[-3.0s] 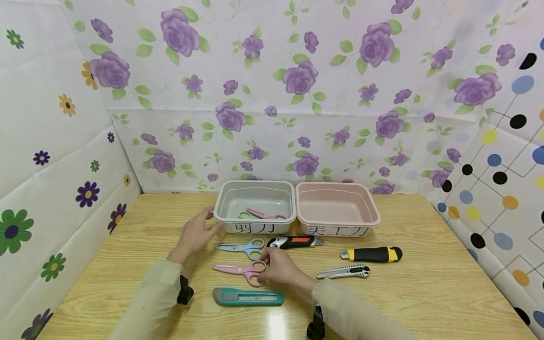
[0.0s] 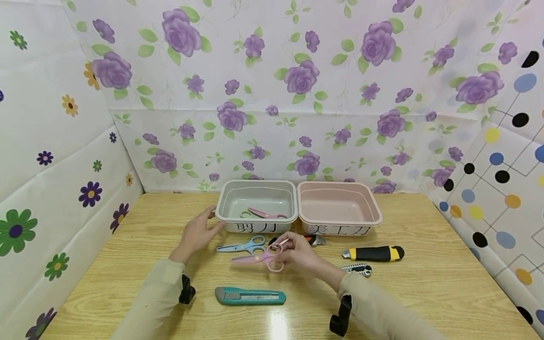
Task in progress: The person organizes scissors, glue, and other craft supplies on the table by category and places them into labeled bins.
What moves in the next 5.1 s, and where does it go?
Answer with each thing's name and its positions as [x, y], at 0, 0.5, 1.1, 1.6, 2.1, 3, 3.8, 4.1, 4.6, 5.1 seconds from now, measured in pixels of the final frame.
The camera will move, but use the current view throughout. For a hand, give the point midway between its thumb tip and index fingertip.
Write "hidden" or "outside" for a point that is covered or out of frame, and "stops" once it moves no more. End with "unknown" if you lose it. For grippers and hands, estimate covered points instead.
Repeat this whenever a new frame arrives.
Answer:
pink scissors: [262, 259] [268, 242] [273, 229] [275, 219] [278, 213] [273, 210] stops
right hand: [272, 249] [281, 235] [286, 221] [287, 213] [286, 206] [280, 200] [276, 204] stops

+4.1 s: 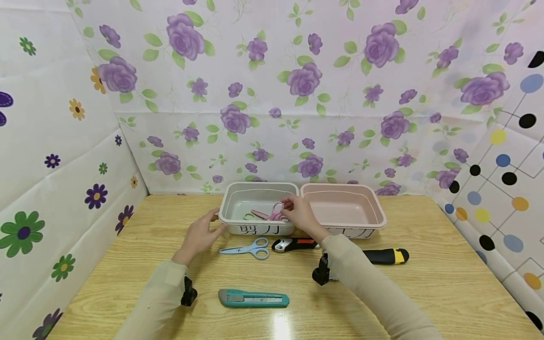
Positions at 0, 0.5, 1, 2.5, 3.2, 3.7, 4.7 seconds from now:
right hand: [278, 205] [280, 205] [279, 206] [264, 239] [259, 245] stops

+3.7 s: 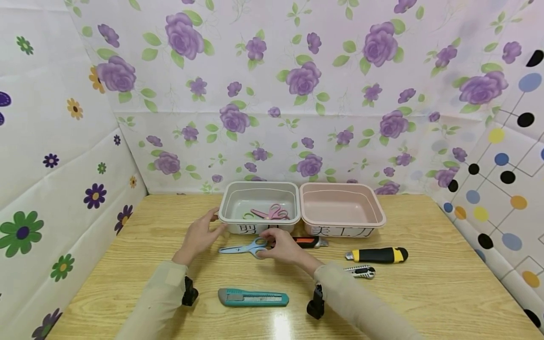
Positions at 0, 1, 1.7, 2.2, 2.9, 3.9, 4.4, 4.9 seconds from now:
light blue scissors: [248, 248] [249, 249] [249, 252] [247, 258] [247, 257] [256, 259] [259, 253] [264, 247]
right hand: [255, 243] [255, 242] [254, 251] [253, 257] [252, 255] [260, 256] [263, 250] [266, 244]

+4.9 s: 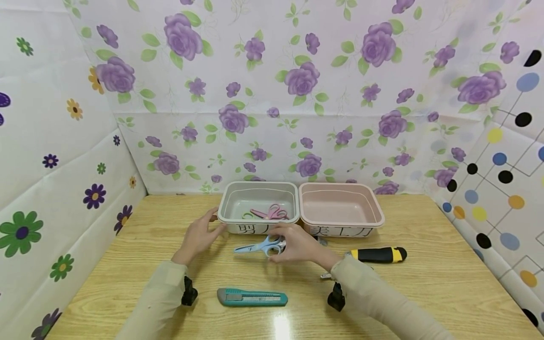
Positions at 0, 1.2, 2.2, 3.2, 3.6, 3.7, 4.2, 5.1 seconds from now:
light blue scissors: [263, 246] [269, 228] [273, 208] [275, 212] [275, 213] [275, 213] [273, 212] [267, 212]
right hand: [265, 244] [271, 226] [274, 208] stops

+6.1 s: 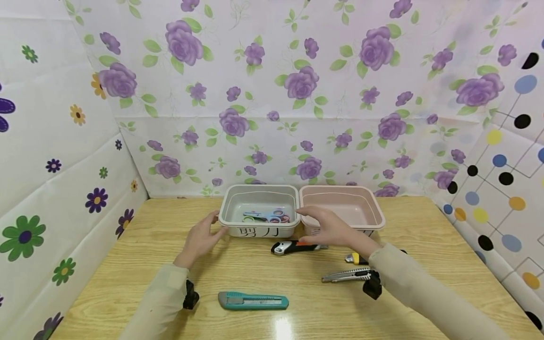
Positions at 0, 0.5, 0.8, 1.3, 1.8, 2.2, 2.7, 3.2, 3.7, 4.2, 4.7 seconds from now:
silver utility knife with black grip: [348, 275] [348, 275] [348, 275] [348, 275] [348, 275] [350, 273] [350, 274] [350, 273] [351, 269] [350, 263] [350, 251]
right hand: [294, 223] [316, 241] [336, 251] [354, 259] [359, 270] [358, 274] [357, 275] [358, 274] [359, 270] [359, 262] [357, 251]

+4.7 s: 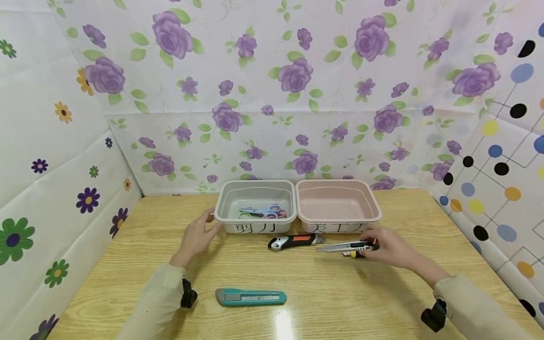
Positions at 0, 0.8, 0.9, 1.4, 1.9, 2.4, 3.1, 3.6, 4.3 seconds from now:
silver utility knife with black grip: [345, 247] [339, 228] [338, 226] [336, 214] [340, 210] [341, 211] [338, 211] [338, 212] hidden
right hand: [353, 246] [347, 227] [347, 226] [344, 214] [347, 211] [346, 210] [343, 209] stops

